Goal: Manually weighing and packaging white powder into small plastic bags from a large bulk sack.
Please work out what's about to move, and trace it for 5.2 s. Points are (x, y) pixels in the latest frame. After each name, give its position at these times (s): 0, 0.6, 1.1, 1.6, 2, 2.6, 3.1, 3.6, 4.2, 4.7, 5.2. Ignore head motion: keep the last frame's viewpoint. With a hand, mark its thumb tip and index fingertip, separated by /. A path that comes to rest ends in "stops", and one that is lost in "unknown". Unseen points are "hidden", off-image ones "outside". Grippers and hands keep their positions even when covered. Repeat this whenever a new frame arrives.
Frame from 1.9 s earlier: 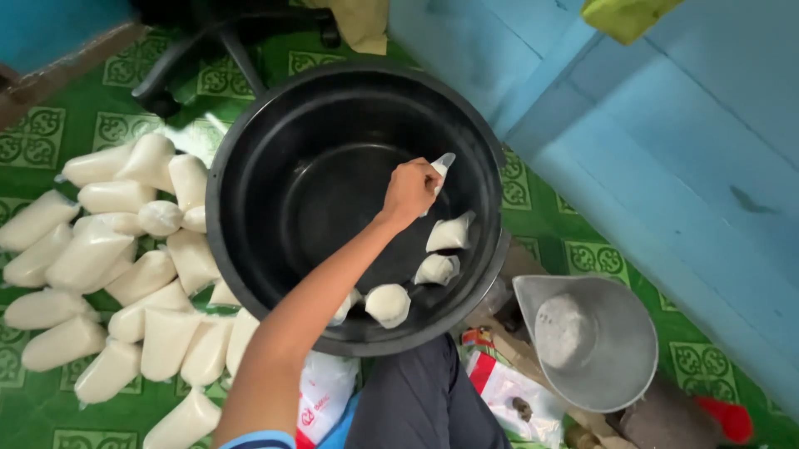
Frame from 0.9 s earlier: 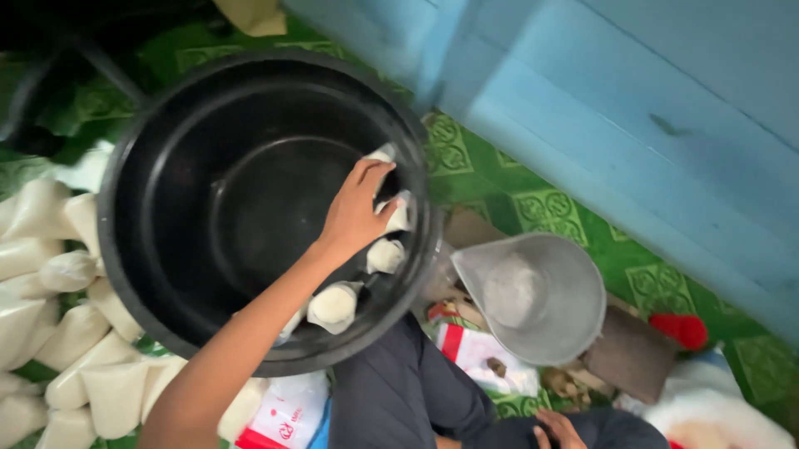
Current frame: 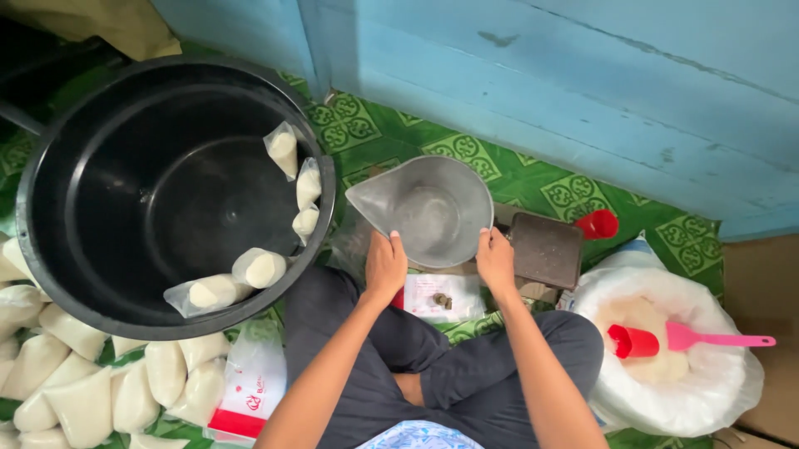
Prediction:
left hand: (394, 236)/(393, 235) (399, 233)/(394, 231) (406, 250)/(381, 241) (407, 251)/(386, 245) (407, 251)/(390, 242) (407, 252)/(393, 244) (402, 254)/(391, 246) (400, 252)/(389, 245) (404, 254)/(391, 246) (409, 257)/(389, 245) (412, 257)/(390, 242)
right hand: (488, 230)/(489, 231) (483, 236)/(477, 245) (579, 274)/(593, 261) (579, 275)/(585, 273) (582, 280)/(583, 278) (580, 280)/(582, 276) (577, 282)/(581, 276) (577, 280)/(580, 275) (578, 281)/(580, 277) (575, 282)/(578, 275) (576, 266)/(578, 265)

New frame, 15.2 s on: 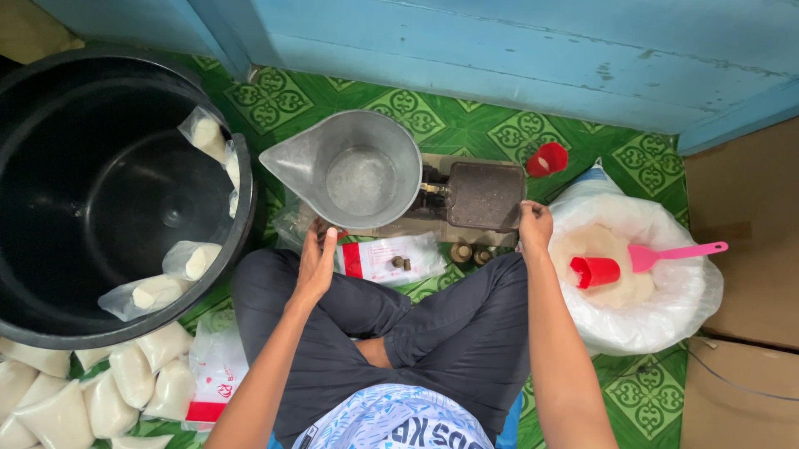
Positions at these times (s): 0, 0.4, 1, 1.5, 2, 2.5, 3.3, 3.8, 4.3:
left hand: (335, 228)/(321, 220) (335, 228)/(320, 220) (334, 228)/(320, 219) (333, 229)/(319, 220) (334, 230)/(321, 221) (333, 229)/(320, 221) (337, 232)/(325, 225) (405, 325)/(399, 307) (402, 336)/(401, 318)

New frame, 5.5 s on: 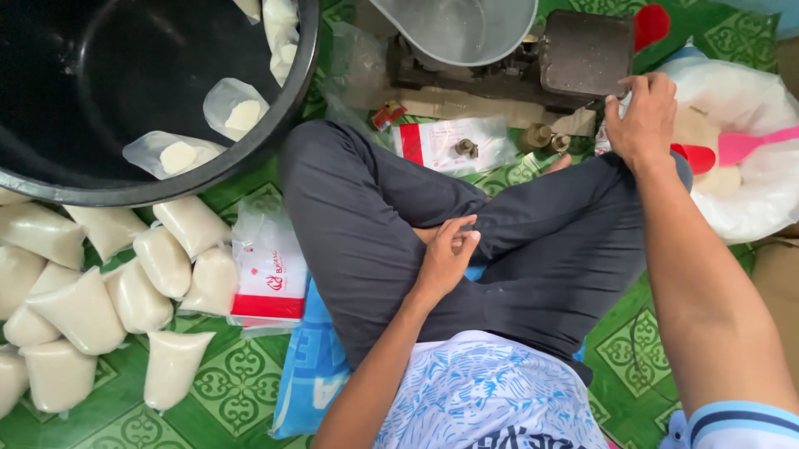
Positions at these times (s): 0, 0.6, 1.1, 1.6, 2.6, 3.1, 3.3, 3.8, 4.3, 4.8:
dark metal balance scale: (556, 60) (556, 60) (556, 60) (556, 60) (577, 65) (589, 57) (583, 53) (576, 65) stops
left hand: (476, 239)/(475, 219) (476, 233)/(475, 214) (479, 235)/(480, 218) (483, 234)/(483, 221) (476, 242)/(477, 227) (474, 242)/(475, 226) (490, 207)/(489, 195) (530, 65)/(517, 69) (509, 56)/(509, 71) (512, 56)/(515, 69)
right hand: (613, 100)/(624, 84) (581, 81)/(589, 59) (654, 27)/(664, 13) (540, 56)/(553, 13) (540, 50)/(535, 39) (554, 46)/(552, 25) (618, 37)/(630, 17) (635, 62)/(637, 66) (633, 73)/(633, 70) (634, 73)/(630, 68)

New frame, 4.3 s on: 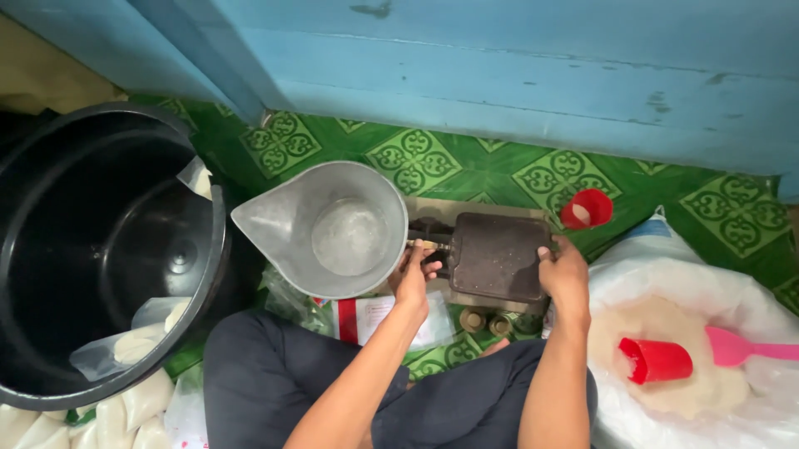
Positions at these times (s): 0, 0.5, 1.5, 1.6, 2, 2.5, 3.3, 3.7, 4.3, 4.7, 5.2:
dark metal balance scale: (477, 254) (477, 254) (475, 253) (475, 254) (468, 254) (481, 256) (478, 254) (478, 255) (477, 255) (476, 254) (450, 253)
left hand: (416, 240)/(422, 250) (417, 241)/(424, 249) (415, 241)/(426, 250) (416, 240)/(426, 250) (415, 241)/(425, 250) (413, 240)/(422, 251) (413, 239)/(420, 246) (414, 238)/(421, 246) (412, 237)/(420, 247) (414, 240)/(422, 248) (398, 282)/(409, 283)
right hand: (544, 250)/(552, 242) (547, 250)/(549, 240) (546, 248)/(551, 241) (546, 248)/(551, 243) (459, 243)/(468, 220) (429, 249)/(420, 238) (429, 247)/(420, 243) (429, 247)/(420, 244) (429, 246)/(418, 245) (429, 245)/(416, 243) (454, 241)/(445, 223)

